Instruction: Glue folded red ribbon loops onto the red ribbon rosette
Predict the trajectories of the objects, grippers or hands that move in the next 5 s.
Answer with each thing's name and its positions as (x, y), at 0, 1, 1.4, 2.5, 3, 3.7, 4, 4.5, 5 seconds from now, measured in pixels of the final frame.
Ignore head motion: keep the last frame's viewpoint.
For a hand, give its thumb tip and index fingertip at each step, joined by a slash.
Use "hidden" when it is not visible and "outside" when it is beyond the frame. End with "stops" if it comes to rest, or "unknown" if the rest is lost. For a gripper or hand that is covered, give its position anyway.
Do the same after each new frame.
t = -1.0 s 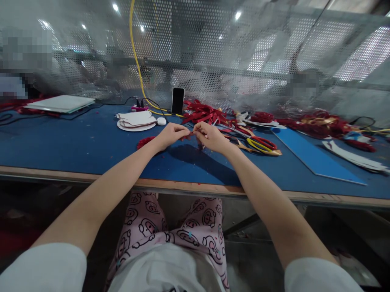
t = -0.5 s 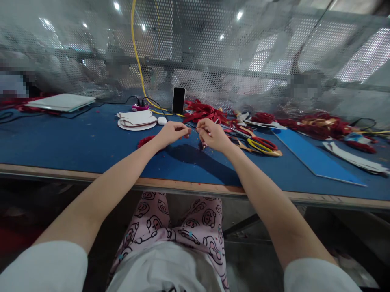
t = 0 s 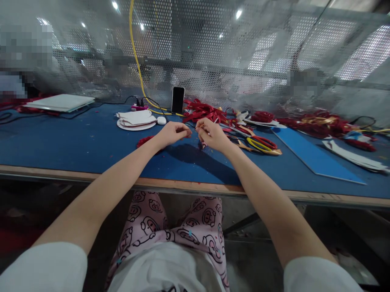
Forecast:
right hand: (197, 131)/(197, 130) (197, 130)/(197, 129) (195, 131)/(196, 131) (217, 108)/(217, 112) (197, 126)/(199, 126) (194, 132)/(192, 127) (195, 130)/(194, 124) (196, 130)/(196, 130) (197, 128)/(197, 128)

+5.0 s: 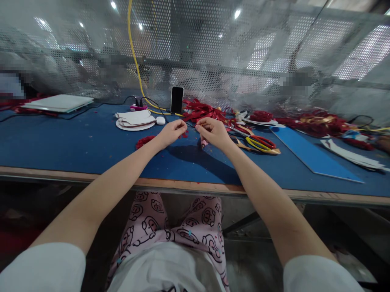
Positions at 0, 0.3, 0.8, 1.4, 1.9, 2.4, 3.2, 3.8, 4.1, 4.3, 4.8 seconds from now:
small red ribbon loop: (186, 126) (193, 128) (191, 128) (191, 130) (192, 130) (192, 131) (184, 122) (178, 117) stops
yellow and red handled scissors: (255, 141) (255, 141) (255, 141) (255, 141) (248, 134) (249, 140) (236, 107) (201, 124) stops
left hand: (189, 128)/(186, 131) (195, 128)/(189, 137) (192, 130)/(190, 131) (193, 132)/(190, 131) (193, 132)/(191, 132) (193, 132)/(192, 132) (185, 123)/(182, 124) (179, 118)/(179, 118) (179, 121)/(180, 120) (179, 122)/(179, 121) (180, 121)/(177, 123)
right hand: (195, 128)/(196, 128) (194, 129)/(195, 129) (204, 115)/(202, 121) (220, 107)/(215, 116) (248, 134)/(253, 132) (246, 141)/(256, 133) (228, 109)/(234, 102) (196, 131)/(200, 122) (196, 132)/(200, 125) stops

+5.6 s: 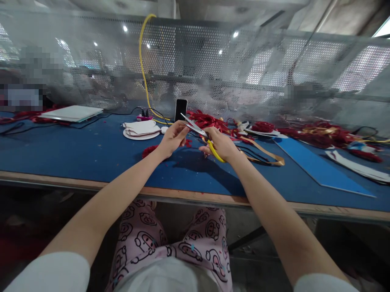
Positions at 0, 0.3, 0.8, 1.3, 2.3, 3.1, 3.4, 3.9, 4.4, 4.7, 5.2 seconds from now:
small red ribbon loop: (186, 125) (186, 126) (187, 126) (191, 131) (193, 137) (192, 135) (194, 136) (178, 122) (177, 123) (178, 123) (175, 121)
yellow and red handled scissors: (205, 136) (205, 137) (205, 137) (227, 130) (253, 149) (255, 152) stops
left hand: (190, 127)/(189, 128) (192, 128)/(190, 129) (191, 129)/(189, 131) (193, 130)/(190, 133) (194, 139)/(193, 139) (192, 138)/(191, 139) (195, 138)/(194, 139) (178, 123)/(177, 125) (177, 124)/(177, 124) (178, 124)/(178, 125) (175, 122)/(174, 123)
right hand: (198, 146)/(202, 134) (197, 147)/(202, 133) (197, 147)/(202, 136) (224, 132)/(230, 123) (250, 147)/(250, 146) (239, 131)/(235, 128) (206, 136)/(203, 133) (188, 159)/(178, 163) (179, 161)/(167, 166) (181, 157)/(170, 165) (178, 157)/(171, 166)

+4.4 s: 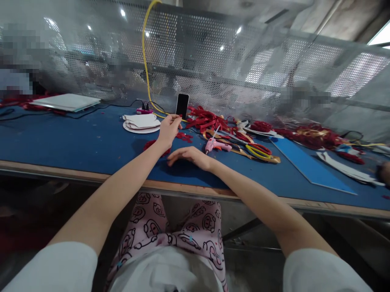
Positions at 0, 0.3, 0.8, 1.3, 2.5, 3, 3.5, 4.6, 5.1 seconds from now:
red ribbon rosette: (152, 147) (152, 147) (152, 147) (162, 150) (172, 156) stops
small red ribbon loop: (180, 118) (181, 119) (178, 116) (171, 110) (192, 129) (193, 131) (192, 131) (191, 134) (190, 135)
left hand: (180, 119)/(180, 119) (181, 120)/(181, 120) (178, 117)/(177, 118) (172, 111)/(172, 113) (193, 132)/(191, 132) (192, 133)/(192, 134) (192, 133)/(191, 134) stops
right hand: (182, 156)/(170, 160) (184, 152)/(173, 160) (181, 152)/(173, 161) (172, 151)/(164, 151) (196, 132)/(193, 131) (196, 133)/(195, 135) (196, 133)/(194, 134) (212, 138)/(212, 140) (215, 150)/(219, 148)

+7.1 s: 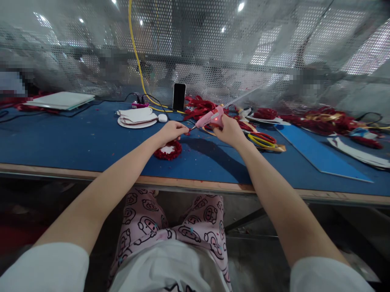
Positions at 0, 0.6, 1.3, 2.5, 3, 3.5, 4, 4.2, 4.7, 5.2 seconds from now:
red ribbon rosette: (168, 150) (168, 150) (168, 150) (168, 150) (168, 150) (168, 150) (169, 148) (170, 147) (174, 144) (174, 144)
small red ribbon loop: (188, 131) (188, 131) (188, 130) (194, 123) (199, 124) (198, 123) (196, 130) (195, 132) (188, 142) (186, 140)
pink hot glue gun: (211, 118) (211, 118) (211, 117) (201, 141) stops
left hand: (189, 131)/(188, 134) (188, 130)/(188, 134) (188, 130)/(188, 135) (194, 125)/(193, 125) (198, 125)/(198, 126) (198, 121)/(194, 126) unknown
right hand: (213, 127)/(216, 124) (214, 127)/(217, 125) (214, 127)/(217, 124) (208, 128)/(210, 131) (199, 127)/(198, 129) (198, 124)/(198, 125) (193, 129)/(197, 133) (192, 132)/(196, 135) (188, 143)/(189, 145) (186, 142)/(186, 143)

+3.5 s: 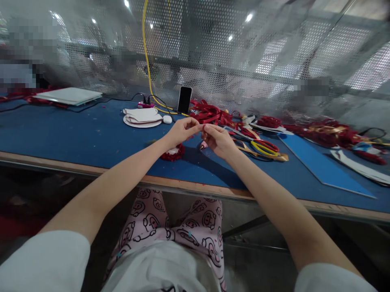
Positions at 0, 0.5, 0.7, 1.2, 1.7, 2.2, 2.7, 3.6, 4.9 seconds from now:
red ribbon rosette: (173, 151) (174, 149) (174, 148) (179, 145) (180, 145) (180, 145) (179, 147) (178, 150) (178, 150)
small red ribbon loop: (203, 127) (200, 133) (199, 135) (191, 144) (189, 142) (191, 138) (197, 131) (189, 144) (188, 145)
right hand: (204, 127)/(203, 128) (198, 132)/(201, 136) (197, 135)/(200, 138) (192, 146)/(192, 147) (190, 145)/(189, 145) (194, 139)/(191, 142) (202, 129)/(198, 131) (191, 145)/(191, 143) (189, 146)/(191, 143)

